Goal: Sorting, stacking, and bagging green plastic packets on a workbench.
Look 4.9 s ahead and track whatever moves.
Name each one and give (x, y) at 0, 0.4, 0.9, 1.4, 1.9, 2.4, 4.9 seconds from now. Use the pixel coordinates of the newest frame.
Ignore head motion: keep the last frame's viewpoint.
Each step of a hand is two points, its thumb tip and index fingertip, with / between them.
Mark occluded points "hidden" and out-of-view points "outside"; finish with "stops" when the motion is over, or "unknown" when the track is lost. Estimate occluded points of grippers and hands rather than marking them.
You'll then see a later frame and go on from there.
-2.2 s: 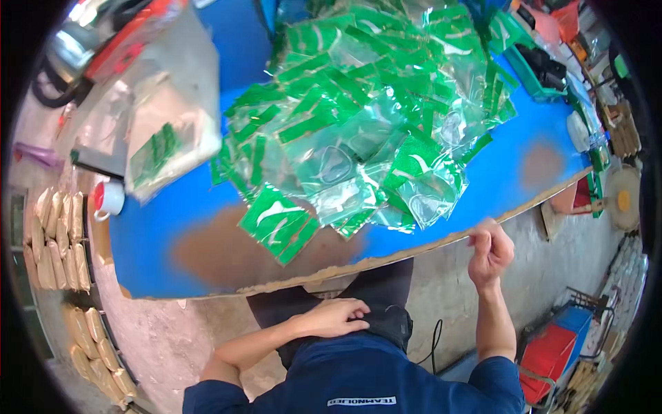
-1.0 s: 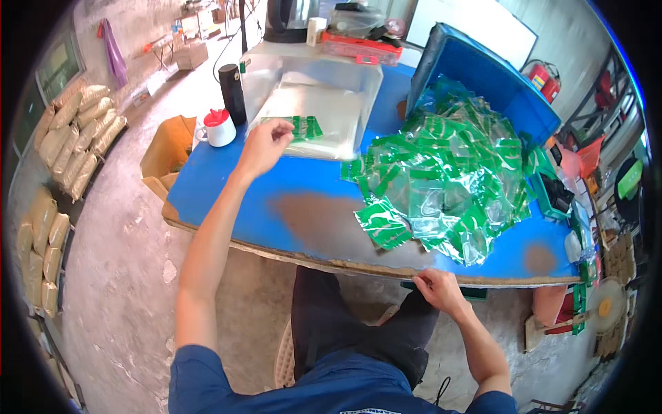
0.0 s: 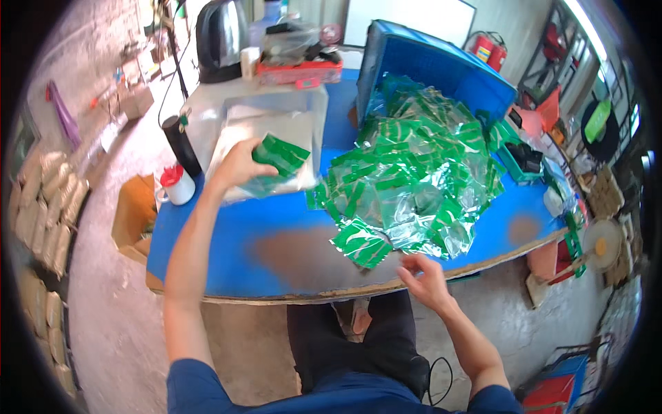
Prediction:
stack of green packets: (275, 162) (313, 242) (291, 257) (276, 246) (272, 281) (352, 312) (307, 300)
green and clear packet: (361, 243) (361, 243) (361, 243) (361, 243) (338, 278) (386, 310) hidden
left hand: (269, 173)/(265, 151) (321, 246)/(305, 230) (304, 264)/(299, 255) (282, 258)/(277, 244) (285, 299)/(277, 283) (358, 319)/(364, 295) (315, 314)/(313, 301)
right hand: (397, 271)/(402, 260) (331, 265)/(339, 232) (323, 274)/(324, 252) (346, 278)/(351, 274) (353, 299)/(344, 279) (378, 302)/(367, 299) unknown

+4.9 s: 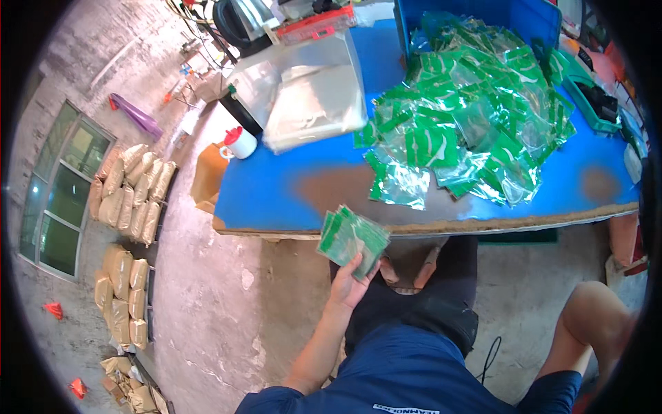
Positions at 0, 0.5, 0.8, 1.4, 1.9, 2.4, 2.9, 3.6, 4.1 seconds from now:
stack of green packets: (354, 241) (344, 250) (348, 248) (349, 247) (345, 246) (352, 234) (336, 236) (350, 234) (357, 241)
green and clear packet: (398, 183) (398, 183) (398, 183) (379, 210) (366, 241) hidden hidden hidden hidden
green and clear packet: (431, 145) (431, 145) (431, 145) (431, 145) (404, 197) (438, 204) hidden hidden hidden
green and clear packet: hidden hidden hidden (382, 164) (382, 164) (382, 164) (382, 164) (374, 226) hidden
green and clear packet: hidden hidden hidden hidden hidden hidden hidden (449, 168) (380, 218)
left hand: (357, 255)/(359, 243) (351, 265)/(352, 252) (355, 266)/(354, 250) (359, 265)/(362, 249) (348, 263)/(350, 248) (350, 257)/(356, 239) (331, 259)/(336, 243) (356, 255)/(357, 239) (359, 258)/(360, 243)

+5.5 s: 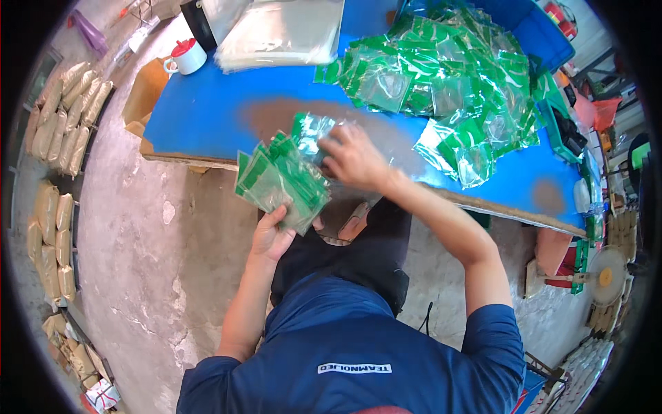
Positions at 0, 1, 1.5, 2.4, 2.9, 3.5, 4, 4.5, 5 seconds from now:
stack of green packets: (281, 183) (279, 189) (272, 193) (264, 170) (290, 183) (338, 192) (250, 190) (244, 175) (254, 194)
green and clear packet: hidden hidden (346, 91) (286, 149) hidden hidden hidden hidden hidden
green and clear packet: hidden hidden (376, 107) (376, 107) (342, 139) hidden hidden hidden hidden
green and clear packet: hidden hidden hidden hidden (360, 98) (320, 106) (287, 114) (259, 149) hidden
left hand: (282, 205)/(288, 185) (271, 212)/(285, 193) (268, 222)/(274, 198) (259, 199)/(263, 182) (284, 214)/(288, 185) (316, 228)/(328, 205) (248, 220)/(257, 195) (247, 198)/(247, 180) (250, 219)/(256, 199)
right hand: (331, 158)/(326, 141) (349, 178)/(344, 156) (351, 183)/(353, 153) (312, 153)/(314, 128) (365, 156)/(365, 150) (351, 134)/(356, 139) (311, 145)/(313, 121) (295, 143)/(293, 125) (367, 89)/(386, 67)

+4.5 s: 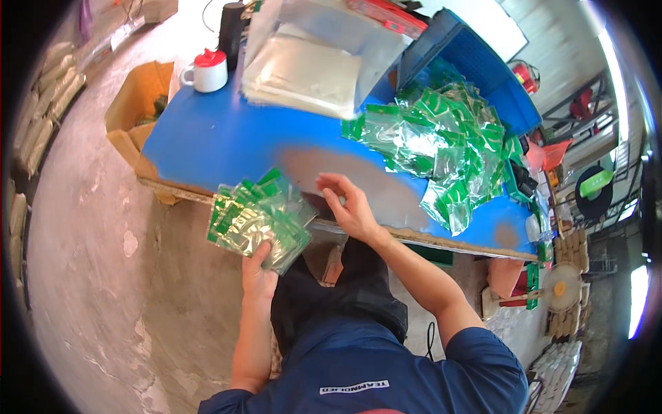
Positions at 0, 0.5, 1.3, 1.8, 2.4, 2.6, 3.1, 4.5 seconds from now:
stack of green packets: (259, 221) (269, 242) (291, 229) (298, 242) (294, 234) (293, 233) (274, 244) (299, 226)
green and clear packet: hidden hidden (356, 155) (355, 188) (327, 203) (316, 208) hidden hidden
green and clear packet: hidden hidden hidden (358, 147) (358, 147) (358, 147) (342, 211) hidden
left hand: (265, 246)/(258, 226) (269, 268)/(267, 247) (286, 260)/(287, 242) (296, 267)/(296, 244) (290, 260)/(296, 242) (288, 260)/(293, 242) (267, 290)/(272, 258) (294, 261)/(299, 239)
right hand: (324, 195)/(321, 176) (372, 146)/(388, 127) (361, 190)/(361, 171) (363, 217)/(360, 199) (352, 229)/(343, 216) (357, 194)/(350, 181) (339, 228)/(341, 207) (355, 222)/(348, 209)

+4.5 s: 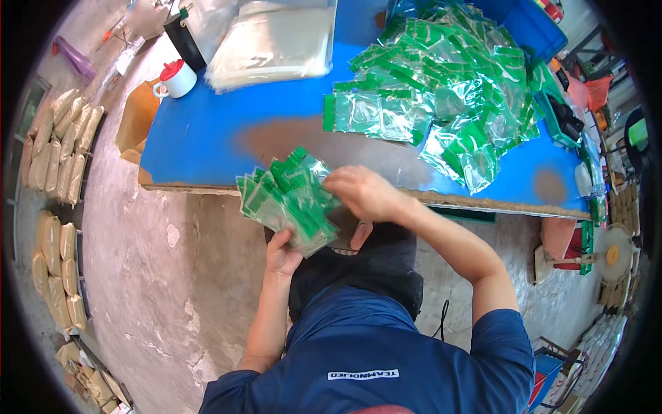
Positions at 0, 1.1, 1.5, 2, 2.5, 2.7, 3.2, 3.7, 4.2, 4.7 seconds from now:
stack of green packets: (290, 200) (309, 160) (325, 132) (318, 134) (304, 127) (298, 131) (287, 128) (287, 135) (286, 140) (291, 129)
left hand: (284, 234)/(295, 212) (305, 196)/(270, 154) (321, 159)/(287, 109) (314, 170)/(290, 116) (295, 171)/(277, 121) (295, 173)/(276, 119) (283, 155)/(261, 102) (283, 160)/(258, 99) (271, 145)/(257, 95) (269, 98)/(267, 85)
right hand: (343, 189)/(333, 176) (328, 194)/(322, 142) (329, 159)/(331, 137) (314, 170)/(321, 142) (301, 166)/(311, 121) (298, 170)/(306, 119) (289, 163)/(311, 104) (289, 174)/(320, 100) (296, 171)/(320, 99) (287, 161)/(325, 92)

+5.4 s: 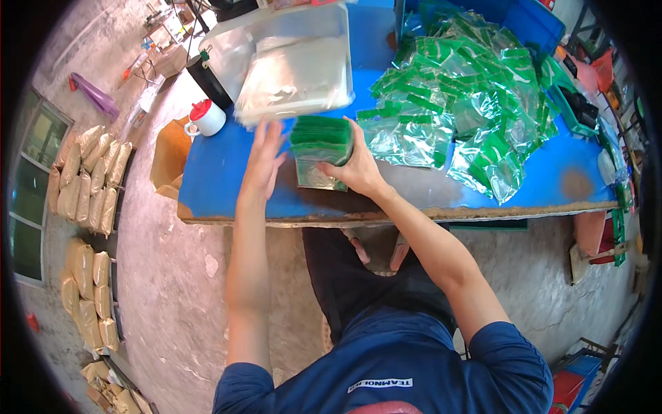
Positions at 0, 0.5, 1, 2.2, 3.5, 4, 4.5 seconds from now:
stack of green packets: (321, 148) (327, 163) (315, 177) (375, 191) (400, 196) (400, 195) (343, 181)
large clear plastic bag: hidden hidden hidden hidden (292, 81) (298, 153) (315, 178)
left hand: (290, 134)/(271, 124) (331, 196)/(314, 161) (319, 207)/(296, 170) (352, 181)/(322, 143) (275, 74)/(267, 82) (307, 109)/(289, 110) (384, 198)/(374, 206)
right hand: (320, 167)/(350, 119) (342, 175)/(353, 144) (357, 155)/(352, 136) (366, 192)/(364, 161) (427, 176)/(399, 177) (410, 183)/(400, 168) (344, 172)/(341, 170)

